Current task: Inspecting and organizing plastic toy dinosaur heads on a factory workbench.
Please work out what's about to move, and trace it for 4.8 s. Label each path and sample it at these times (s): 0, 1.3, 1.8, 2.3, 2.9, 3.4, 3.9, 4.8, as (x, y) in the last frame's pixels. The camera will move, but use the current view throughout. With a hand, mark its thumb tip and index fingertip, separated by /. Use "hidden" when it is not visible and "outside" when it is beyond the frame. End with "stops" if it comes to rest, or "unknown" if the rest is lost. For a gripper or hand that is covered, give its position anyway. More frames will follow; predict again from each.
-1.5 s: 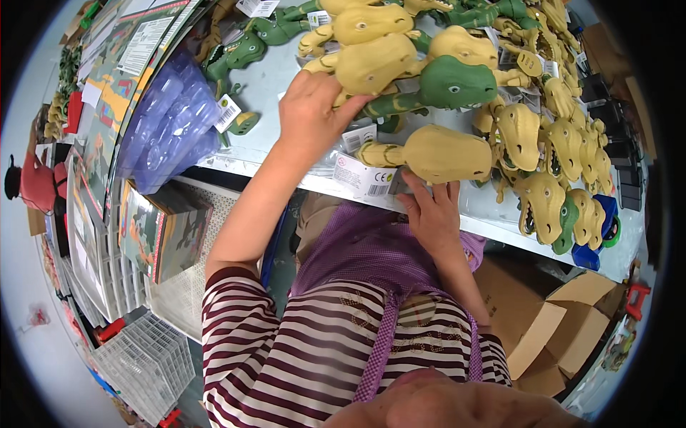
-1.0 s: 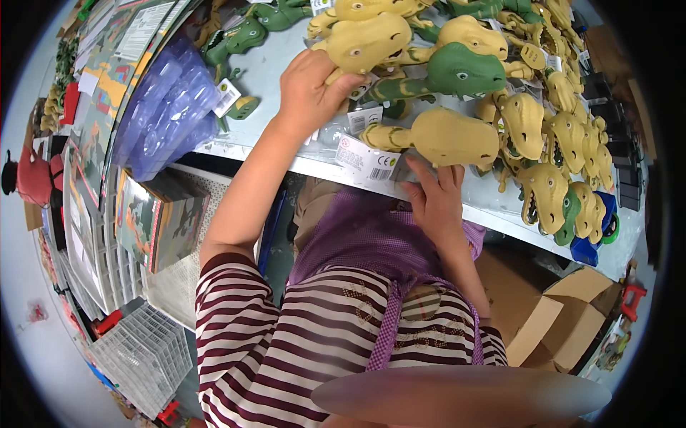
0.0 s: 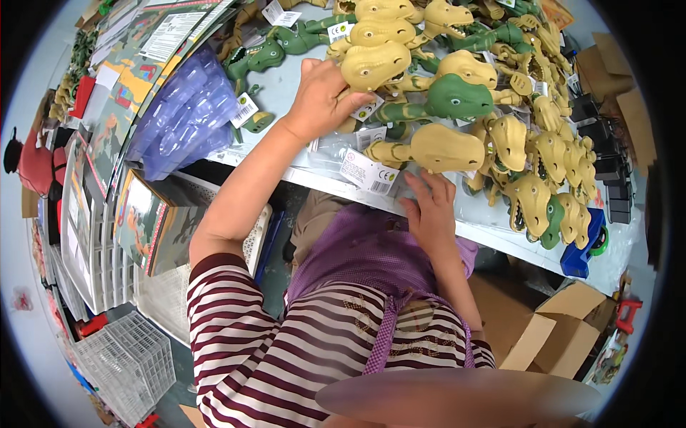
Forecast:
yellow toy dinosaur: hidden hidden hidden hidden (261, 21) (270, 5) (285, 58) (323, 217)
left hand: (373, 101)/(370, 80) (300, 83)/(295, 59) (270, 35)/(260, 23) (249, 48)/(242, 37) (272, 28)/(265, 18) outside (173, 86)/(189, 58) (327, 236)/(329, 204)
right hand: (404, 201)/(406, 176) (406, 201)/(409, 177) (408, 203)/(409, 179) (409, 204)/(408, 179) (408, 204)/(410, 180) (406, 204)/(409, 180) (407, 205)/(416, 181) (366, 263)/(372, 208)

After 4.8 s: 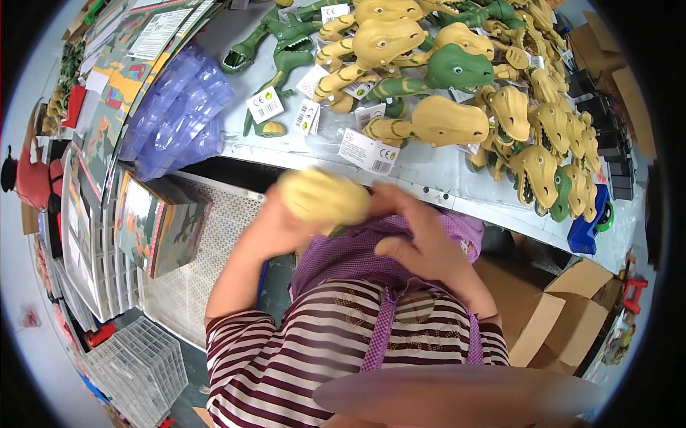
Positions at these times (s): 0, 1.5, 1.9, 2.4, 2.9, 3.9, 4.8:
yellow toy dinosaur: (324, 201) (385, 115) (359, 97) (406, 105) (407, 103) (385, 78) (378, 100)
left hand: (330, 221)/(330, 188) (373, 136)/(373, 96) (364, 126)/(361, 105) (362, 136)/(369, 101) (369, 132)/(371, 108) (365, 119)/(358, 101) (347, 134)/(343, 109)
right hand: (371, 247)/(375, 189) (393, 192)/(402, 170) (395, 190)/(406, 176) stops

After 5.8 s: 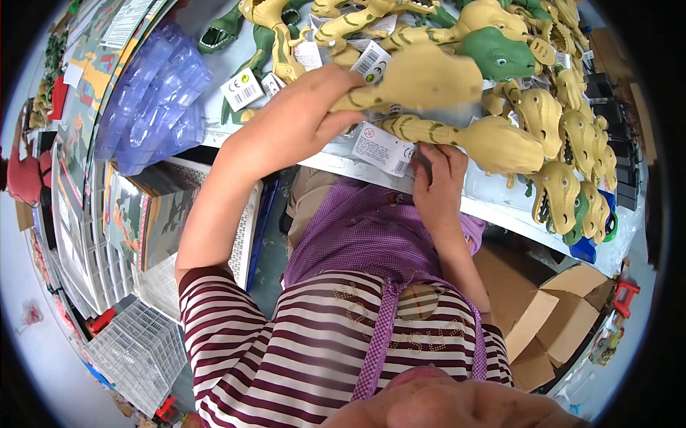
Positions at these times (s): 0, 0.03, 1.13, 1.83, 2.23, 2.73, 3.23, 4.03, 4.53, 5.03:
yellow toy dinosaur: (413, 81) (407, 73) (389, 96) (410, 107) (396, 88) (393, 116) (408, 117) (330, 73) (377, 85) (362, 83)
left hand: (355, 114)/(355, 77) (354, 113)/(354, 76) (357, 132)/(349, 100) (389, 140)/(389, 87) (387, 120)/(388, 92) (377, 135)/(382, 102) (388, 143)/(386, 97) (359, 98)/(364, 80) (372, 116)/(374, 95) (370, 110)/(374, 92)

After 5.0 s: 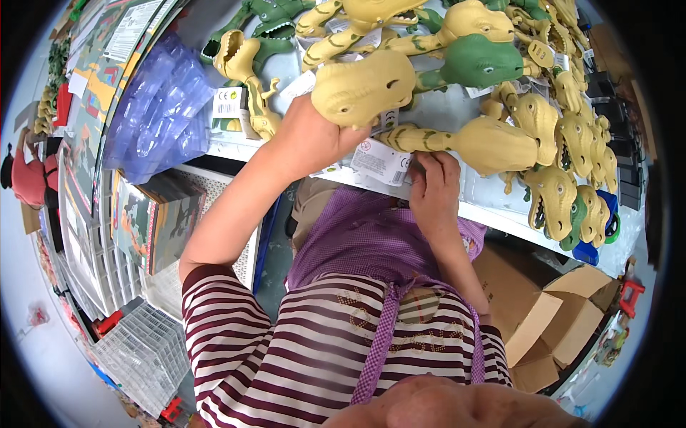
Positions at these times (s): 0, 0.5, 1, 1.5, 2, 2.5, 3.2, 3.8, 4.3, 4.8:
yellow toy dinosaur: (359, 92) (309, 55) (390, 67) (374, 69) (356, 79) (380, 80) (316, 68) (229, 87) (250, 84) (367, 61)
left hand: (368, 119)/(371, 100) (330, 71)/(326, 65) (384, 110)/(367, 83) (373, 105)/(360, 83) (361, 128)/(362, 94) (353, 133)/(348, 99) (323, 129)/(303, 117) (251, 123)/(232, 102) (272, 120)/(268, 93) (332, 101)/(330, 67)

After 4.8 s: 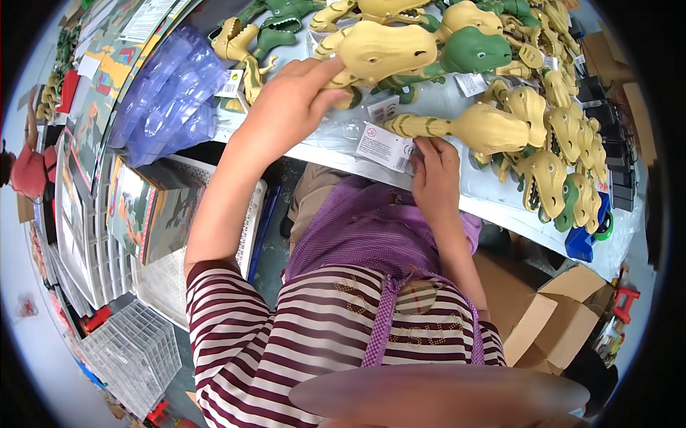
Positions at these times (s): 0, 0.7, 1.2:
yellow toy dinosaur: (373, 59) (399, 59) (407, 59)
left hand: (340, 93)/(339, 63) (356, 95)/(360, 63) (367, 80)/(376, 59)

